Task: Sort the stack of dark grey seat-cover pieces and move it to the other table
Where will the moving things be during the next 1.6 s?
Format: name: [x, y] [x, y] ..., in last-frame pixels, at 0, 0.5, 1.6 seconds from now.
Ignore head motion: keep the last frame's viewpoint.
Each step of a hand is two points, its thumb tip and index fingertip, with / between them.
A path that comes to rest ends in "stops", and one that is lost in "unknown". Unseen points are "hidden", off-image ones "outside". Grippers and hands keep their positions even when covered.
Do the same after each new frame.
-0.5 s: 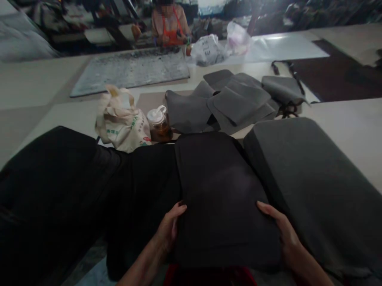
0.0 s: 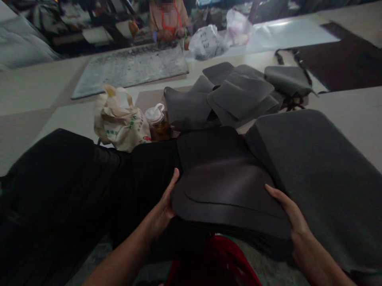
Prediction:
stack of dark grey seat-cover pieces: [224, 183] [223, 191] [215, 190]
left hand: [180, 173]/[199, 183] [187, 176]/[204, 185] [189, 199]/[191, 187]
right hand: [262, 188]/[252, 192] [261, 198]/[250, 205] [256, 207]/[253, 196]

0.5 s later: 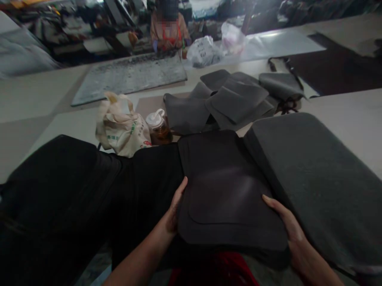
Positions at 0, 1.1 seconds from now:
stack of dark grey seat-cover pieces: [224, 193] [216, 193]
left hand: [188, 179]/[205, 188] [191, 203]/[192, 190]
right hand: [262, 200]/[251, 207] [257, 208]/[253, 198]

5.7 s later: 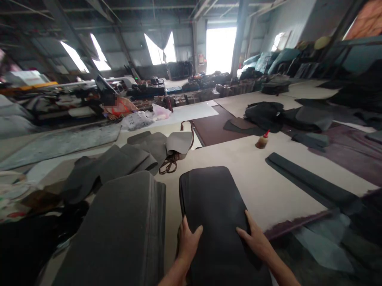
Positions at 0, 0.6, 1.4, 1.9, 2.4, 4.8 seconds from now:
stack of dark grey seat-cover pieces: [216, 222] [219, 222] [218, 218] [222, 215] [221, 221] [223, 213]
right hand: [239, 227]/[246, 212] [236, 218]/[240, 203] [267, 282]/[263, 283] [267, 269]/[269, 280] [271, 268]/[271, 281] [262, 260]/[257, 246]

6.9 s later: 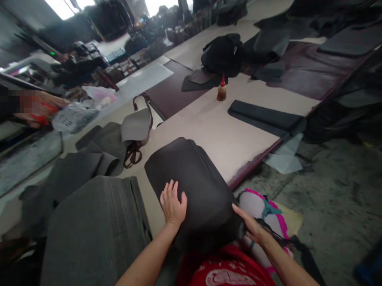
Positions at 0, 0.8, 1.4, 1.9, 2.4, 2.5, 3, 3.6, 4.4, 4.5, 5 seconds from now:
stack of dark grey seat-cover pieces: [192, 186] [192, 190] [192, 187] [188, 191] [181, 195] [179, 195] [181, 198] [183, 196] [180, 190] [179, 188] [178, 180]
left hand: [182, 193]/[177, 183] [182, 194]/[178, 183] [181, 194]/[178, 184] [180, 196]/[177, 186] [177, 227]/[167, 220] [177, 230]/[169, 223] [169, 230]/[175, 229] [170, 230]/[173, 230] [179, 205]/[183, 208] [182, 196]/[188, 201] [184, 183]/[171, 169]

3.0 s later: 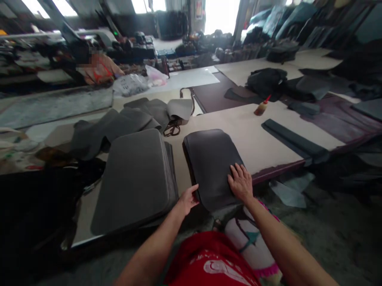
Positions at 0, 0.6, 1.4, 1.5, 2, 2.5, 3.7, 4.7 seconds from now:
stack of dark grey seat-cover pieces: [214, 167] [216, 165] [224, 156] [222, 155] [222, 150] stops
left hand: [198, 186]/[200, 188] [201, 184]/[200, 188] [222, 164]/[223, 168] [227, 158]/[229, 164] [226, 153]/[220, 139] [209, 163]/[215, 141] [206, 159]/[211, 160] [205, 160]/[212, 160]
right hand: [229, 175]/[231, 166] [230, 174]/[231, 164] [237, 191]/[235, 169] [235, 185]/[234, 168] [238, 169]/[239, 168] [243, 166]/[240, 162] [231, 171]/[227, 162] [238, 161]/[230, 163]

